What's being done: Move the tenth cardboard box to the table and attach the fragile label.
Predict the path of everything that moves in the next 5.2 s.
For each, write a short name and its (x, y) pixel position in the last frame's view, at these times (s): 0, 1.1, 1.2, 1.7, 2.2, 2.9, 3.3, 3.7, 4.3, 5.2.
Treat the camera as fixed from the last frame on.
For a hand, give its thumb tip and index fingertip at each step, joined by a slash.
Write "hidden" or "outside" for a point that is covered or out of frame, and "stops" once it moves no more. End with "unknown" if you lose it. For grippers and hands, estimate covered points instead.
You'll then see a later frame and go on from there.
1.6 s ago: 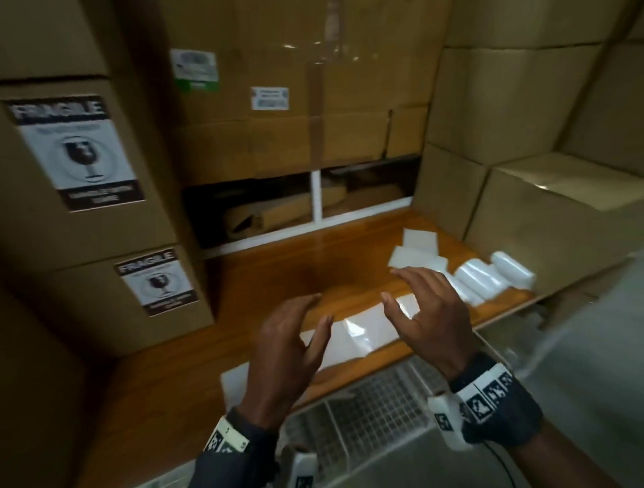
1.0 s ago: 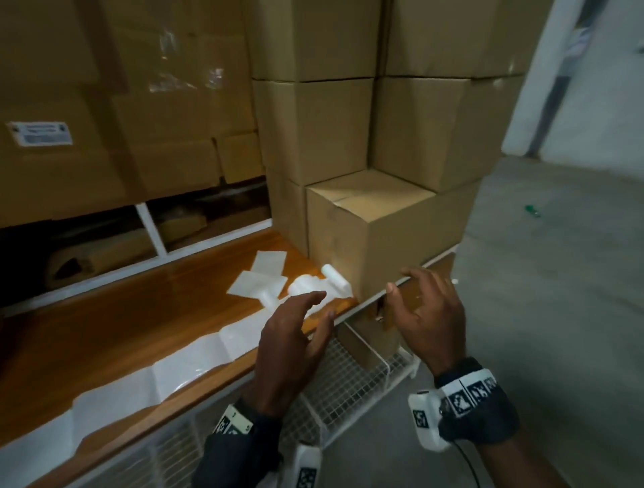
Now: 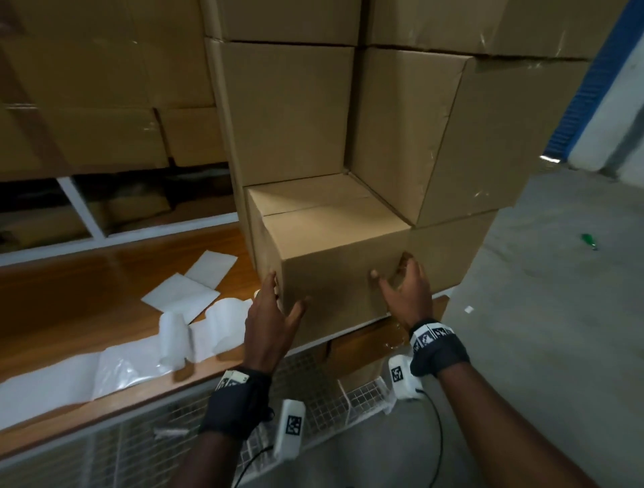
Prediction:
small taped cardboard box: (330, 257) (301, 233) (269, 222) (7, 251) outside outside outside outside outside outside
left hand: (308, 298)/(277, 267) (239, 262)/(200, 226) (193, 255)/(154, 217) outside outside outside outside outside outside (150, 316)/(143, 316)
right hand: (372, 271)/(400, 255) (371, 234)/(381, 185) (339, 230)/(349, 177) (44, 265)/(90, 214) outside/(24, 236) (35, 297)/(78, 263) (41, 302)/(83, 278) (49, 295)/(84, 267) (137, 306)/(158, 291) (185, 314)/(209, 294)

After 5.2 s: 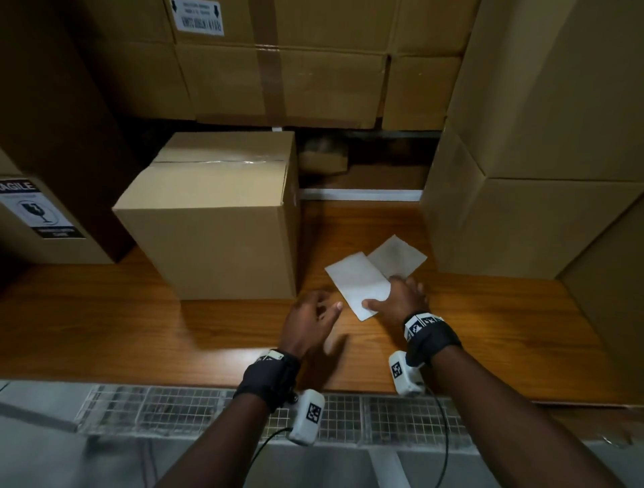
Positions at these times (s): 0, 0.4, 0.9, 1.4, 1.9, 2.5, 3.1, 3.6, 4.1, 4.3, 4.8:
folded stack of white label sheets: (359, 284) (365, 283) (345, 325) (265, 359) (246, 369) (224, 370) (202, 370) (188, 377) (200, 374) (204, 378) (176, 383)
left hand: (341, 302)/(329, 295) (337, 305)/(329, 299) (324, 315)/(318, 305) (277, 358)/(265, 354) (242, 344)/(250, 340) (236, 338)/(237, 336) (225, 343)/(231, 340) (216, 347)/(219, 348) (224, 339)/(223, 349) (245, 340)/(243, 326) (249, 331)/(254, 342)
right hand: (363, 302)/(386, 286) (375, 297)/(387, 275) (380, 322)/(379, 299) (326, 338)/(340, 318) (316, 344)/(327, 320) (293, 350)/(308, 330) (269, 354)/(297, 332) (273, 354)/(305, 332) (287, 352)/(293, 348) (289, 349)/(293, 343) (267, 349)/(262, 338)

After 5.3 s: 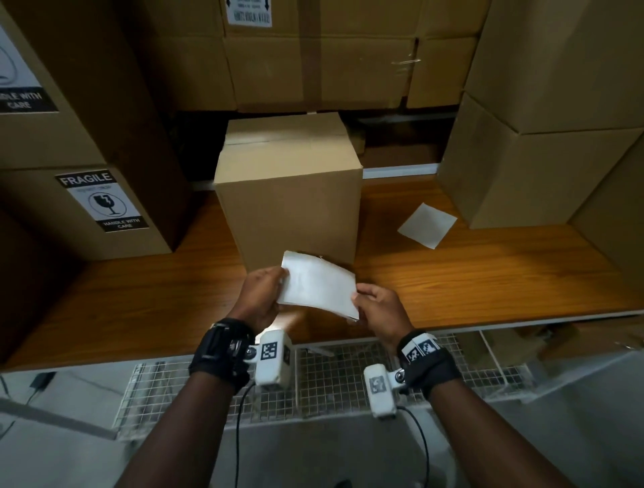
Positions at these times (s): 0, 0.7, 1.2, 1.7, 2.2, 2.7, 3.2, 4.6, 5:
folded stack of white label sheets: (319, 285) (327, 299) (324, 280) (318, 294) (319, 285) (310, 289) (313, 293) (256, 304) (262, 304)
left hand: (287, 274)/(293, 278) (333, 312)/(329, 307) (292, 244)/(292, 252) (322, 303)/(317, 290) (330, 279)/(325, 282) (324, 281)/(323, 289) (316, 289)/(323, 293) (250, 296)/(246, 289) (274, 311)/(272, 287)
right hand: (354, 295)/(354, 286) (352, 299)/(355, 292) (349, 270)/(341, 263) (342, 293)/(334, 273) (332, 284)/(333, 273) (327, 284)/(321, 279) (330, 278)/(323, 280) (294, 295)/(297, 290) (298, 305)/(296, 291)

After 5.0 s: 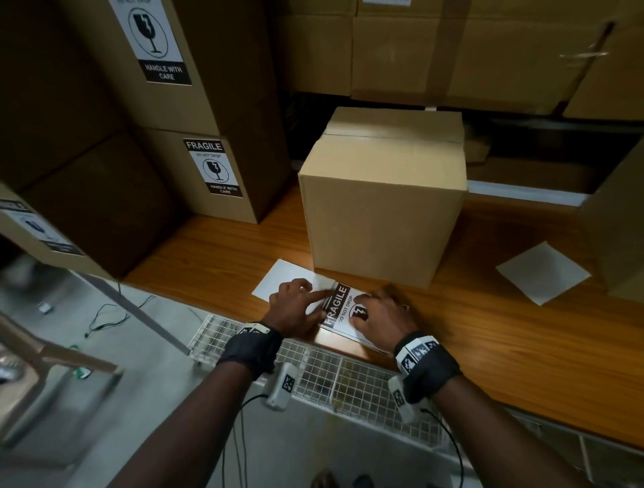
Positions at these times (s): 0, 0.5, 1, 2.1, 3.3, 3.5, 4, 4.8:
folded stack of white label sheets: (317, 301) (319, 301) (317, 302) (317, 304) (335, 311) (341, 310) (347, 310) (347, 310)
fragile label sticker: (347, 313) (353, 317) (350, 317) (354, 320) (430, 301) (450, 294) (431, 255) (412, 244)
left hand: (327, 312)/(332, 287) (329, 312)/(333, 289) (330, 308)/(332, 282) (327, 295)/(340, 285) (331, 299)/(337, 286) (335, 294)/(336, 284) (368, 242)/(363, 236) (389, 203)/(387, 208)
right hand: (350, 316)/(354, 299) (351, 297)/(351, 298) (345, 297)/(333, 285) (350, 288)/(349, 289) (449, 267)/(446, 262) (462, 246)/(463, 242) (448, 223)/(452, 220) (443, 211)/(451, 200)

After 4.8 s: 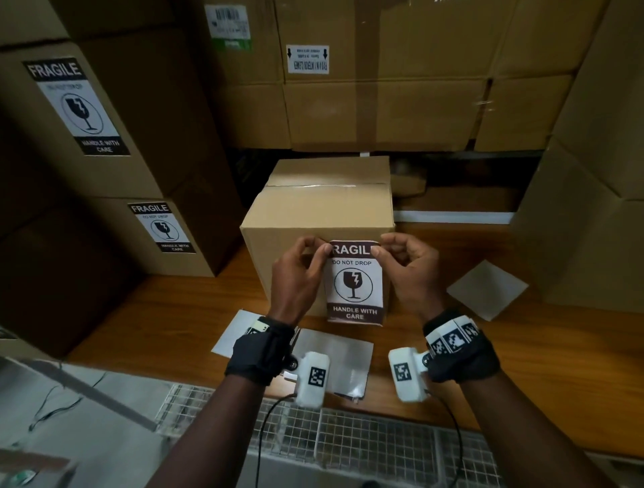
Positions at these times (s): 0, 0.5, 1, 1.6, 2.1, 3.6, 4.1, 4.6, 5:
fragile label sticker: (354, 282) (358, 275) (354, 273) (352, 266) (351, 267) (353, 263) (355, 263) stops
left hand: (327, 246)/(326, 251) (332, 241)/(327, 242) (329, 238)/(325, 239) (330, 238)/(322, 241) (329, 235)/(319, 219) (336, 276)/(313, 216) (349, 261)/(317, 217) (321, 258)/(246, 224) (340, 268)/(262, 237)
right hand: (376, 248)/(382, 237) (382, 240)/(388, 241) (376, 239)/(383, 240) (374, 237)/(382, 238) (351, 238)/(385, 214) (365, 243)/(389, 207) (372, 267)/(399, 207) (367, 258)/(380, 244) (362, 269)/(380, 256)

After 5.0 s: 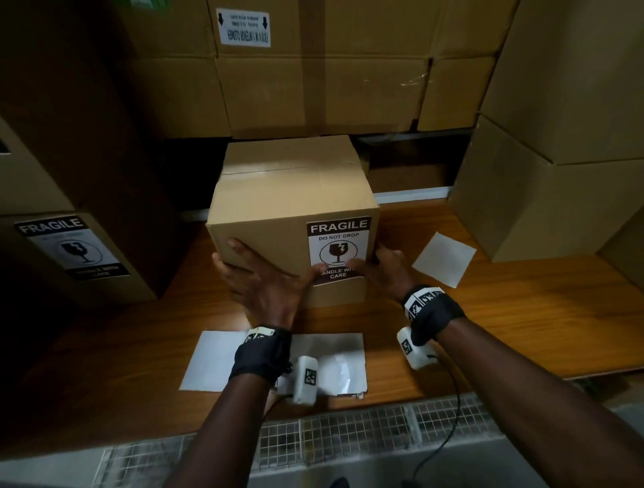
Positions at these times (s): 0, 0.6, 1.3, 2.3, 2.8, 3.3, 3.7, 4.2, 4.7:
small taped cardboard box: (293, 223) (293, 223) (293, 223) (293, 223) (312, 221) (312, 220) (314, 219) (312, 218) (302, 196)
fragile label sticker: (338, 250) (342, 249) (354, 246) (364, 245) (356, 235) stops
left hand: (326, 262)/(228, 241) (329, 271)/(238, 241) (335, 255)/(251, 233) (331, 224)/(258, 234) (313, 253)/(235, 239) (285, 254)/(250, 233) (286, 257)/(261, 236) (284, 255)/(246, 224) (265, 242)/(232, 205)
right hand: (346, 259)/(356, 243) (341, 270)/(361, 246) (370, 253)/(370, 244) (385, 219)/(383, 256) (375, 267)/(380, 255) (369, 236)/(378, 216) (368, 265)/(377, 233) (355, 262)/(371, 239) (355, 241)/(368, 212)

